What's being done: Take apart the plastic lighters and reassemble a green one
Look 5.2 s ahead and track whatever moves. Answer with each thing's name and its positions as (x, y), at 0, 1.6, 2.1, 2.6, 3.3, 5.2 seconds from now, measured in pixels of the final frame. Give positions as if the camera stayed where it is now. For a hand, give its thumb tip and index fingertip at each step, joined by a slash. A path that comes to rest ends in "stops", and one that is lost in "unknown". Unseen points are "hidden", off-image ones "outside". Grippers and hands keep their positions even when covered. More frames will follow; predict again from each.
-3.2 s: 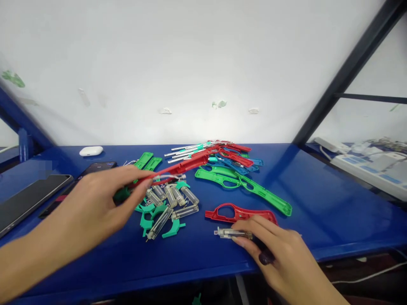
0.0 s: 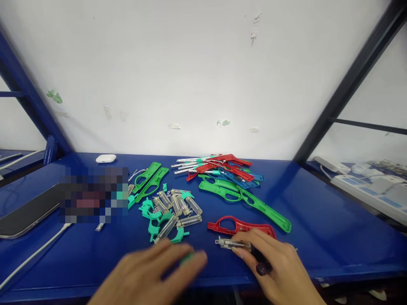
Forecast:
clear lighter fuel tank: (232, 243) hidden (212, 204) (203, 197) stops
dark-handled screwdriver: (262, 266) hidden (238, 220) (248, 249) (242, 226) (246, 229)
red lighter shell half: (242, 227) (242, 227) (242, 227) (239, 230) (234, 208) (232, 205)

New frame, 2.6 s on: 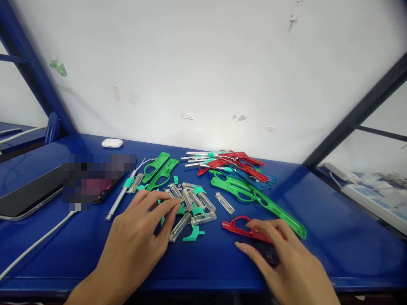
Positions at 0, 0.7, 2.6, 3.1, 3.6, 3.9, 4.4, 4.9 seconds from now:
dark-handled screwdriver: (268, 253) (257, 227) (260, 231) (264, 232) stops
red lighter shell half: (253, 230) (247, 208) (252, 206) stops
green lighter shell half: (164, 174) (164, 174) (161, 168) (190, 204) (225, 246) stops
left hand: (177, 210)/(183, 201) (201, 228)/(200, 196) (146, 175)/(151, 169) unknown
right hand: (244, 239)/(247, 225) (241, 216)/(238, 210) (247, 220)/(239, 215) (252, 217)/(244, 214) (255, 215)/(248, 215) (252, 216)/(246, 215) stops

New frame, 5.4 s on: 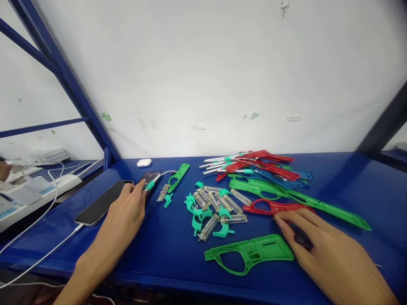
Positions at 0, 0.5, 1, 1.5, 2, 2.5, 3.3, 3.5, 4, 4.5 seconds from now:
dark-handled screwdriver: (302, 240) (308, 238) (308, 244) (307, 266) stops
metal barrel with teal collar and wires: (150, 186) (147, 192) (207, 253) (204, 248) (194, 249) (189, 256) (199, 246) (198, 247) (193, 250) (191, 251)
left hand: (145, 190)/(146, 181) (132, 212)/(144, 191) (175, 262)/(204, 245) (174, 258)/(202, 246) (166, 256)/(190, 246) (164, 260)/(184, 252) (197, 253)/(204, 244) (194, 255)/(202, 247) (192, 257)/(206, 254) (190, 258)/(207, 259)
right hand: (283, 222)/(276, 217) (285, 218)/(279, 216) (281, 220)/(274, 216) (265, 260)/(260, 232) (262, 258)/(262, 243) stops

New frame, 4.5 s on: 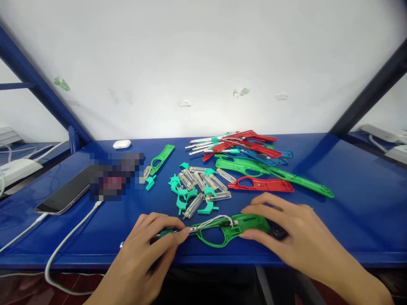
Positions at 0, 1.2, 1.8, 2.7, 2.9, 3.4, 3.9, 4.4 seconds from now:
left hand: (173, 237)/(190, 237) (170, 238)/(191, 231) (172, 237)/(193, 231) (174, 235)/(195, 223) (170, 235)/(195, 222) (169, 237)/(191, 226) (178, 235)/(193, 224) (174, 233)/(187, 221)

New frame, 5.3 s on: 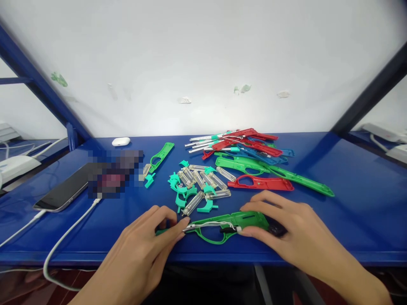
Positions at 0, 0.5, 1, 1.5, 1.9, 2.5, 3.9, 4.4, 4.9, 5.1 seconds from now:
dark-handled screwdriver: (277, 228) (273, 241) (275, 246) (274, 246) (271, 246) (274, 247) (270, 247) stops
teal plastic trigger: (149, 180) (149, 180) (149, 180) (149, 180) (149, 180) (149, 180) (149, 180) (149, 180) (159, 188) (182, 220)
left hand: (176, 230)/(196, 219) (177, 231)/(195, 216) (177, 231)/(190, 224) (177, 229)/(190, 223) (179, 231)/(193, 211) (198, 218)/(210, 220) (191, 221)/(201, 222) (137, 177)/(139, 172) (151, 195)/(151, 197) (175, 223)/(170, 233)
right hand: (243, 225)/(243, 213) (240, 232)/(237, 224) (239, 228)/(232, 228) (247, 224)/(235, 227) (245, 225)/(234, 230) (240, 230)/(235, 231) stops

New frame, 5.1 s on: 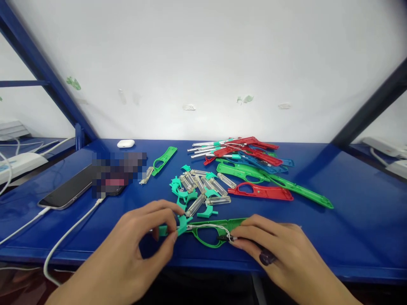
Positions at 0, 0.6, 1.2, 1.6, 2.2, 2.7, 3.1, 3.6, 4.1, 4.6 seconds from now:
metal barrel with teal collar and wires: (167, 230) (137, 232) (165, 230) (140, 230) (139, 230) (142, 231) (142, 233) (144, 231) (142, 235) (141, 237)
teal plastic trigger: (182, 225) (199, 223) (198, 217) (213, 231) (215, 232) (217, 233) (221, 233) (222, 234) (221, 230) (221, 230)
left hand: (175, 228)/(170, 238) (202, 209)/(206, 213) (194, 220)/(205, 212) (201, 226)/(214, 229) (202, 224)/(209, 231) (203, 233)/(214, 235) (208, 229)/(212, 237) (211, 225)/(216, 231) (206, 223)/(218, 224) (205, 223)/(218, 225)
right hand: (237, 238)/(231, 240) (237, 238)/(230, 239) (237, 237)/(230, 239) (239, 236)/(231, 238) (238, 236)/(232, 239) (243, 233)/(234, 239) (243, 234)/(235, 241) (247, 234)/(237, 241) (242, 233)/(235, 238) (239, 235)/(236, 236)

